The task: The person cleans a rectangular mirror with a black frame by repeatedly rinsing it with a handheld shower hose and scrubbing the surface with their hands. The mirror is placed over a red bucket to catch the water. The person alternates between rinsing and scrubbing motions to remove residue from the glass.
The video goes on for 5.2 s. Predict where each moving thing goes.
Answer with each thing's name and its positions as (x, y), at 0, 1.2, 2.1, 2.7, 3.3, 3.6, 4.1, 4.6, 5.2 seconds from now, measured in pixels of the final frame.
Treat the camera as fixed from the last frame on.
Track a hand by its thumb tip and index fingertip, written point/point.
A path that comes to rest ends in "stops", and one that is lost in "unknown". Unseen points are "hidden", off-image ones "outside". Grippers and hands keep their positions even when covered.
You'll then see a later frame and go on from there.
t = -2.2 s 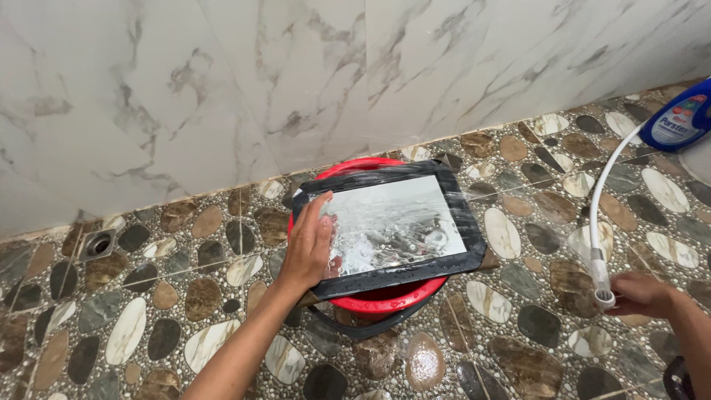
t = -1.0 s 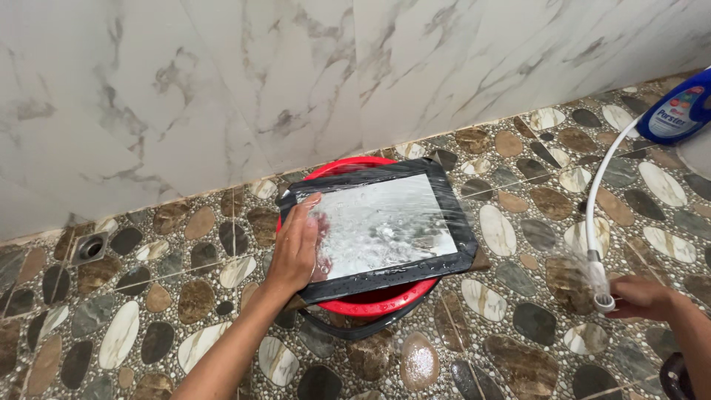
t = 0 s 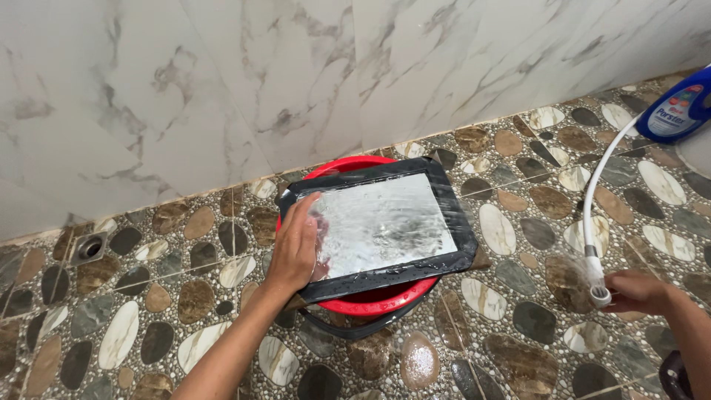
white handheld shower sprayer with hose: (594, 273) (595, 271) (592, 272) (583, 282) (557, 289) stops
left hand: (311, 218)/(316, 194) (313, 220)/(317, 196) (305, 201)/(313, 182) (333, 207)/(329, 182) (330, 227)/(326, 203) (340, 233)/(330, 202) (351, 242)/(346, 202) (347, 245)/(349, 219) (358, 244)/(349, 205)
right hand: (592, 279)/(590, 292) (591, 278)/(586, 291) (589, 279)/(586, 292) (572, 293)/(587, 302) (531, 196)/(530, 181) (384, 221)/(381, 184) (367, 239)/(361, 197) (382, 228)/(382, 220) (369, 244)/(359, 200)

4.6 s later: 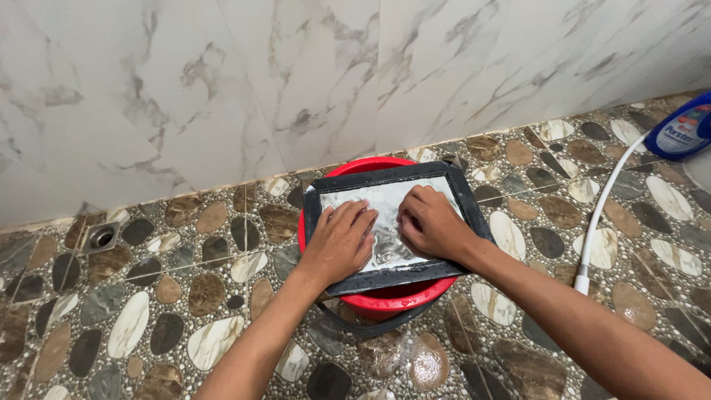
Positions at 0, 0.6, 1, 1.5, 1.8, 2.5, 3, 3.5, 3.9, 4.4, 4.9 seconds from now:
left hand: (369, 237)/(373, 211) (379, 237)/(371, 199) (377, 238)/(372, 207) (382, 242)/(373, 201) (382, 240)/(373, 200) (382, 236)/(371, 190) (379, 242)/(373, 207) (380, 237)/(370, 193) (385, 241)/(372, 199) (374, 235)/(375, 208) (382, 237)/(374, 197)
right hand: (404, 222)/(403, 215) (391, 238)/(382, 194) (399, 222)/(399, 210) (389, 244)/(384, 191) (389, 242)/(385, 195) (391, 235)/(393, 182) (393, 234)/(390, 202) (393, 228)/(398, 182) (390, 238)/(386, 192) (401, 224)/(414, 213) (390, 236)/(386, 190)

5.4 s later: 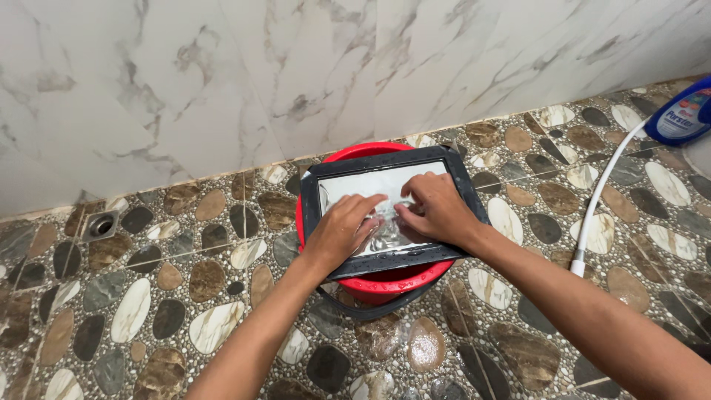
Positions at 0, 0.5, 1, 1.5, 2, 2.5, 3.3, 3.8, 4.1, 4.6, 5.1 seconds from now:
left hand: (375, 224)/(382, 199) (385, 225)/(373, 185) (379, 228)/(379, 215) (385, 225)/(370, 180) (381, 231)/(380, 216) (382, 226)/(368, 181) (368, 214)/(354, 175) (381, 227)/(383, 196) (379, 221)/(380, 211) (384, 225)/(378, 182) (376, 222)/(379, 203)
right hand: (400, 212)/(407, 199) (391, 223)/(388, 177) (399, 215)/(404, 207) (391, 222)/(392, 175) (398, 220)/(402, 214) (392, 220)/(393, 176) (404, 202)/(412, 181) (394, 229)/(385, 187) (400, 217)/(410, 210) (392, 220)/(391, 174) (399, 217)/(401, 206)

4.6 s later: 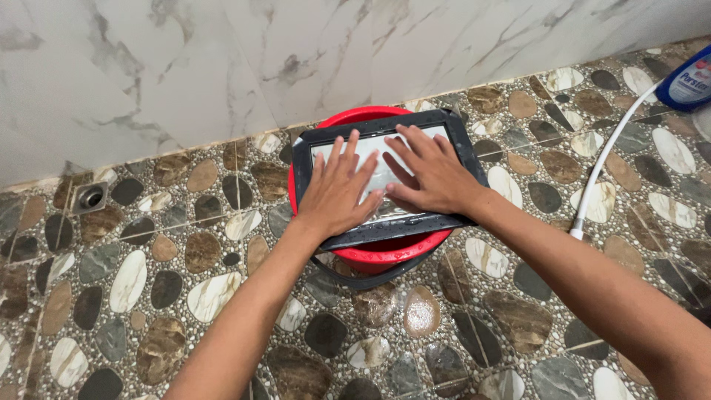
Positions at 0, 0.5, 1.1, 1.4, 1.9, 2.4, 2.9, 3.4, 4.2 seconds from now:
left hand: (381, 194)/(375, 149) (373, 191)/(376, 172) (381, 187)/(361, 144) (384, 189)/(367, 144) (338, 189)/(346, 163) (360, 194)/(357, 174) (360, 198)/(357, 179) (357, 201)/(359, 176) (359, 205)/(361, 176)
right hand: (390, 189)/(389, 140) (397, 186)/(399, 174) (384, 177)/(392, 132) (390, 186)/(386, 144) (449, 158)/(445, 129) (422, 186)/(419, 159) (421, 178)/(421, 153) (412, 187)/(413, 161) (408, 200)/(408, 179)

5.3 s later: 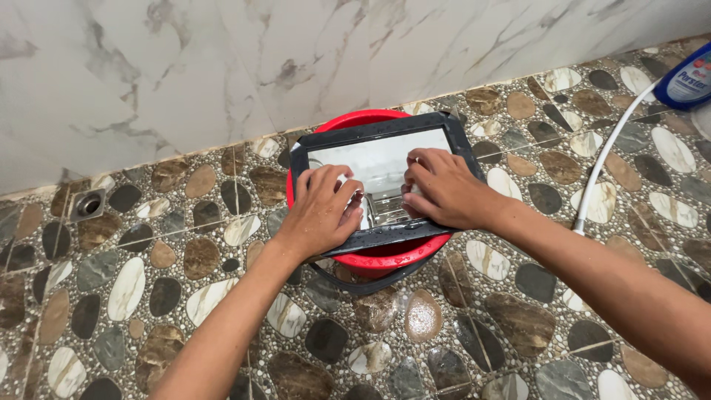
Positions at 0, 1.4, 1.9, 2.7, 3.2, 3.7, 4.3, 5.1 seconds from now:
right hand: (409, 200)/(409, 181) (405, 196)/(405, 170) (404, 202)/(403, 184) (407, 201)/(405, 185) (407, 202)/(405, 187) (407, 202)/(405, 186) (402, 203)/(395, 166) (398, 215)/(384, 182)

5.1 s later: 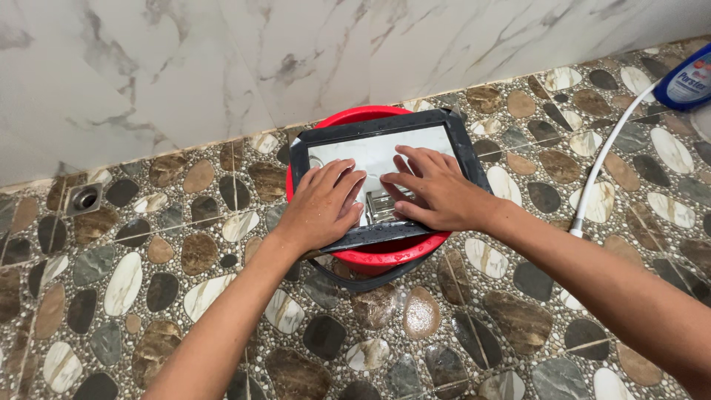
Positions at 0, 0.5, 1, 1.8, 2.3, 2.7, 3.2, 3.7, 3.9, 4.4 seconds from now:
right hand: (399, 211)/(385, 178) (401, 200)/(389, 161) (401, 198)/(389, 161) (412, 190)/(410, 168) (409, 186)/(405, 155) (402, 200)/(393, 164) (398, 207)/(400, 184) (400, 198)/(398, 177) (397, 205)/(396, 171) (406, 185)/(406, 164)

